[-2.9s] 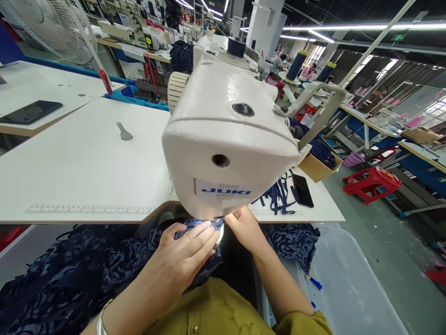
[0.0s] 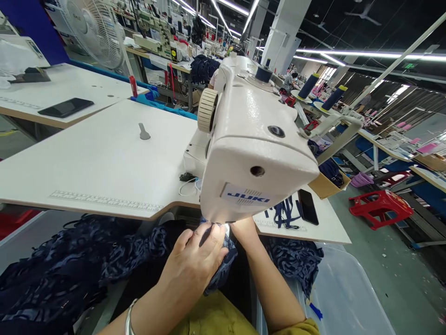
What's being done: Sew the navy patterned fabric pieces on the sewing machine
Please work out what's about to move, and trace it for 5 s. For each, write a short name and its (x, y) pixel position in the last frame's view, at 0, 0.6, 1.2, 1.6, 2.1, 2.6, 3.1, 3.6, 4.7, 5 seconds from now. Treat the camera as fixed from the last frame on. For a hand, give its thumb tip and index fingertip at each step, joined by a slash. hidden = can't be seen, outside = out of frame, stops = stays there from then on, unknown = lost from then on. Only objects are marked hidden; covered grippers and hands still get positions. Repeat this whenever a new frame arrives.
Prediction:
navy patterned fabric piece with straps: (222, 256) (219, 262) (224, 294) (212, 260) (221, 255) (222, 253) (229, 243) (228, 241) (215, 232) (214, 232)
left hand: (225, 246)/(227, 230) (222, 247)/(225, 234) (223, 276)/(219, 286) (205, 251)/(219, 233) (216, 246)/(229, 231) (212, 247)/(226, 234) (231, 266)/(224, 230) (212, 255)/(222, 232) (197, 252)/(220, 236) (196, 251)/(219, 235)
right hand: (224, 207)/(218, 203) (230, 246)/(230, 253) (231, 268)/(227, 269) (223, 230)/(226, 232) (232, 221)/(233, 220) (231, 220)/(232, 222) (257, 231)/(260, 234) (260, 228)/(262, 230) (231, 225)/(227, 233) (230, 223)/(227, 232)

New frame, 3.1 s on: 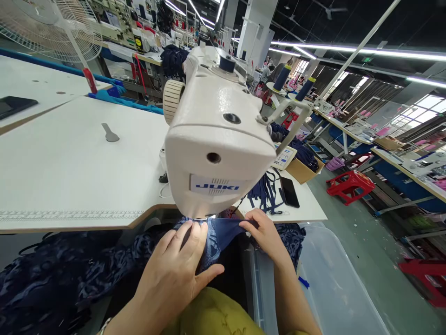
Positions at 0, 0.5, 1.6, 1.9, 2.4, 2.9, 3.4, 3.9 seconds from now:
navy patterned fabric piece with straps: (215, 237) (214, 236) (199, 229) stops
left hand: (218, 258)/(208, 225) (198, 252)/(207, 228) (182, 252)/(205, 232) stops
right hand: (242, 221)/(245, 225) (244, 219)/(246, 220) (215, 220)/(212, 228) (214, 219)/(212, 227) (214, 218)/(211, 225) (214, 217)/(211, 226) (215, 216)/(214, 228) (215, 216)/(215, 228)

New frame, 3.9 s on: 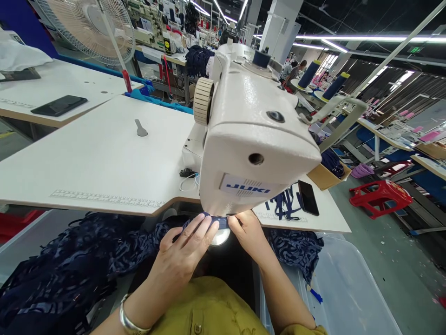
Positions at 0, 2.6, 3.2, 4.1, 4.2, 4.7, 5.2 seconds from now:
navy patterned fabric piece with straps: (216, 223) (244, 245) (213, 262) (229, 256) (229, 257) (219, 265) (216, 263)
left hand: (200, 246)/(222, 227) (117, 209)/(108, 205) (210, 250)/(215, 246) (218, 260)/(222, 246) (218, 261)/(224, 247) (208, 252)/(213, 252) (218, 260)/(218, 260)
right hand: (232, 215)/(231, 226) (279, 221)/(280, 218) (223, 246)/(216, 240) (241, 235)/(235, 236) (241, 235)/(233, 235) (226, 253)/(224, 257) (223, 251)/(219, 257)

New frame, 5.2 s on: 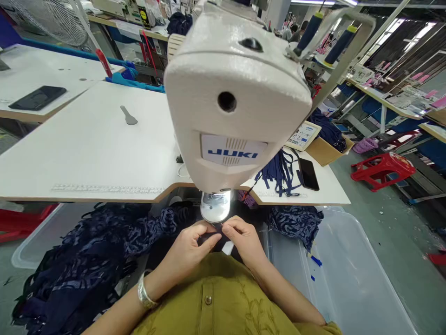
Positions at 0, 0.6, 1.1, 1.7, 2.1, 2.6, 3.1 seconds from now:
navy patterned fabric piece with straps: (217, 238) (224, 238) (225, 237) (226, 233) (215, 205) (212, 205) (207, 203)
left hand: (220, 235)/(220, 235) (220, 241)/(224, 239) (220, 242)/(224, 239) (224, 235)/(223, 236) (212, 225)/(228, 213) (218, 222)/(228, 210) (220, 218)/(227, 203)
right hand: (224, 227)/(221, 233) (228, 234)/(230, 234) (228, 235)/(229, 234) (226, 226)/(229, 224) (223, 203)/(225, 200) (229, 189)/(228, 190) (224, 184)/(220, 185)

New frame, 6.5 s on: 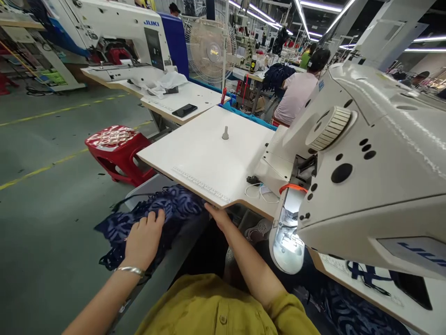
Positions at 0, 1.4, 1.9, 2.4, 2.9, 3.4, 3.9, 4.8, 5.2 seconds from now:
bundle of navy patterned fabric pieces: (355, 312) (368, 315) outside outside (324, 307) (328, 311) outside stops
navy patterned fabric piece: hidden hidden hidden hidden hidden hidden (300, 287) (304, 272) (300, 268)
right hand: (207, 206)/(211, 198) (367, 322)/(355, 310) outside outside (293, 294)/(282, 296) (288, 299)/outside (272, 297)/(270, 278) (306, 260)/(308, 267) (315, 256)/(307, 237)

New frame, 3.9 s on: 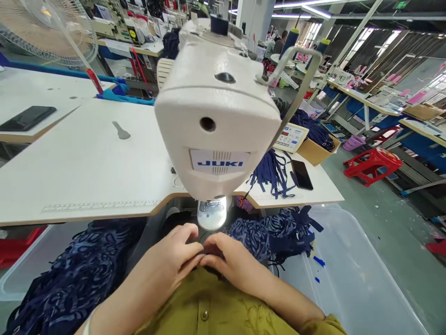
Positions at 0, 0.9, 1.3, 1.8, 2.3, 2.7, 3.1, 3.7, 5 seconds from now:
navy patterned fabric piece: (226, 237) (222, 225) (220, 224) (216, 222) (216, 222) (215, 222) (215, 221) (219, 221) (222, 239)
left hand: (202, 252)/(202, 259) (207, 232)/(216, 215) (209, 232)/(220, 217) (211, 231)/(216, 212) (211, 230)/(215, 211) (211, 229)/(215, 211) (211, 229)/(211, 211) (215, 229)/(215, 211) (198, 231)/(219, 215)
right hand: (201, 264)/(201, 248) (224, 214)/(229, 218) (229, 207)/(220, 197) (224, 201)/(219, 208) (224, 199)/(222, 210) (224, 200)/(222, 210) (224, 201)/(220, 210) (230, 206)/(227, 202) (227, 198)/(227, 198)

